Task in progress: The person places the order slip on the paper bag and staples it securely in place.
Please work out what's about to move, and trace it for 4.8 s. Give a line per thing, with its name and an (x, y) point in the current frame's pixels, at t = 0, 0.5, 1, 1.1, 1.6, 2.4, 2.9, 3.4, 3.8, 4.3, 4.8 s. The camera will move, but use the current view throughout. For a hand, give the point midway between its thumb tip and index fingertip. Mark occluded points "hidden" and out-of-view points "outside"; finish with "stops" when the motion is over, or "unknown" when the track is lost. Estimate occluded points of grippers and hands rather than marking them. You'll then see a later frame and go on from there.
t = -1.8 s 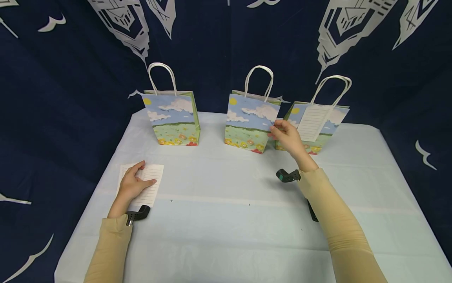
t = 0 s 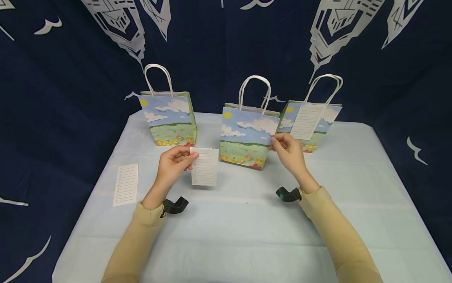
landscape-print paper bag: (247, 137) (245, 148) (238, 161) (238, 163) (240, 166) stops
white lined order slip: (204, 167) (227, 161) (237, 162) (237, 165) (237, 166) (239, 165) stops
left hand: (201, 154) (221, 149) (231, 152) (232, 152) (228, 150) (231, 148) (231, 148) (231, 148) (226, 147) (222, 132) (238, 148)
right hand: (276, 139) (273, 150) (270, 161) (270, 163) (270, 168) (271, 166) (274, 147) (260, 148) stops

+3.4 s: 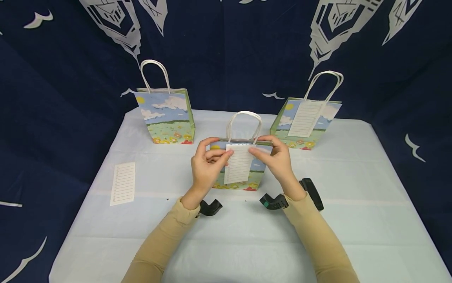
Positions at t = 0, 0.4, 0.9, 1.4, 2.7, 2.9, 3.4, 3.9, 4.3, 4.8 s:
black stapler: (312, 194) (312, 194) (312, 194) (312, 194) (312, 194) (312, 194) (311, 197) (313, 197) (309, 191) (302, 167)
left hand: (230, 147) (226, 145) (221, 130) (237, 146) stops
right hand: (259, 146) (258, 146) (259, 145) (259, 146) (308, 176) (308, 182) (309, 183) (309, 187) (307, 177) (303, 154)

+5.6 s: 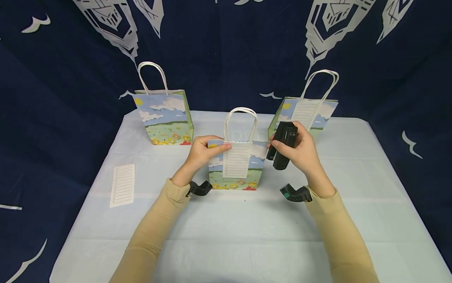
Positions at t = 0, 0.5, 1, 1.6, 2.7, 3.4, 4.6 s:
black stapler: (282, 145) (263, 138) (250, 133) (243, 132) (242, 129) stops
right hand: (280, 137) (260, 129) (249, 123) (240, 124) (240, 121) (237, 124) (245, 142)

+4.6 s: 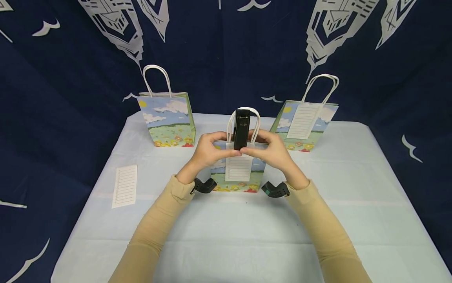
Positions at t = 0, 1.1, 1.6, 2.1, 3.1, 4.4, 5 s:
landscape-print paper bag: (239, 167) (240, 167) (240, 169) (239, 169) (239, 169) (238, 147) (242, 130)
white lined order slip: (239, 163) (239, 164) (239, 165) (239, 165) (239, 165) (240, 141) (243, 124)
black stapler: (242, 130) (243, 131) (245, 133) (245, 133) (244, 138) (282, 146) (300, 164)
left hand: (242, 147) (243, 148) (243, 150) (244, 147) (242, 145) (230, 122) (233, 106)
right hand: (247, 144) (248, 145) (250, 146) (256, 129) (251, 139) (287, 145) (308, 163)

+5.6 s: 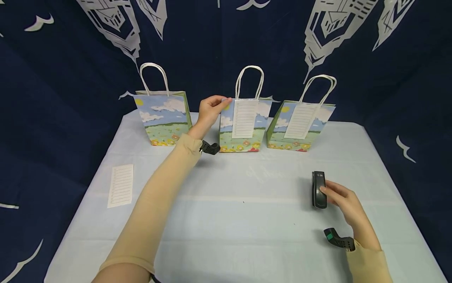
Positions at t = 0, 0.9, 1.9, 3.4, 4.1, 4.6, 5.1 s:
left hand: (235, 100) (232, 99) (217, 108) (136, 140) (118, 161) (118, 169) (118, 171)
right hand: (329, 184) (332, 191) (332, 176) (287, 142) (241, 132) (213, 124) (197, 119)

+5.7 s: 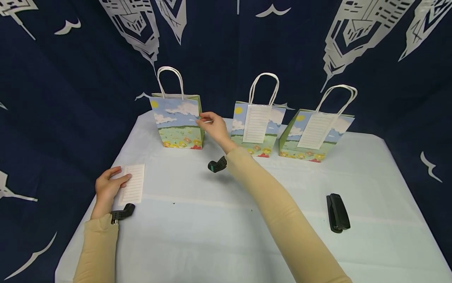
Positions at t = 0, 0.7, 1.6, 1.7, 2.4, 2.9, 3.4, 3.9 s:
landscape-print paper bag: (179, 122) (178, 123) (176, 126) (176, 127) (179, 129) (183, 131) (183, 132) (187, 135)
white lined order slip: (132, 185) (132, 185) (132, 185) (132, 185) (133, 184) (132, 186) (133, 186) (141, 181)
left hand: (129, 172) (131, 173) (133, 173) (132, 172) (134, 173) (134, 172) (131, 173) (138, 168)
right hand: (203, 118) (203, 121) (203, 119) (203, 119) (206, 121) (210, 124) (211, 125) (215, 127)

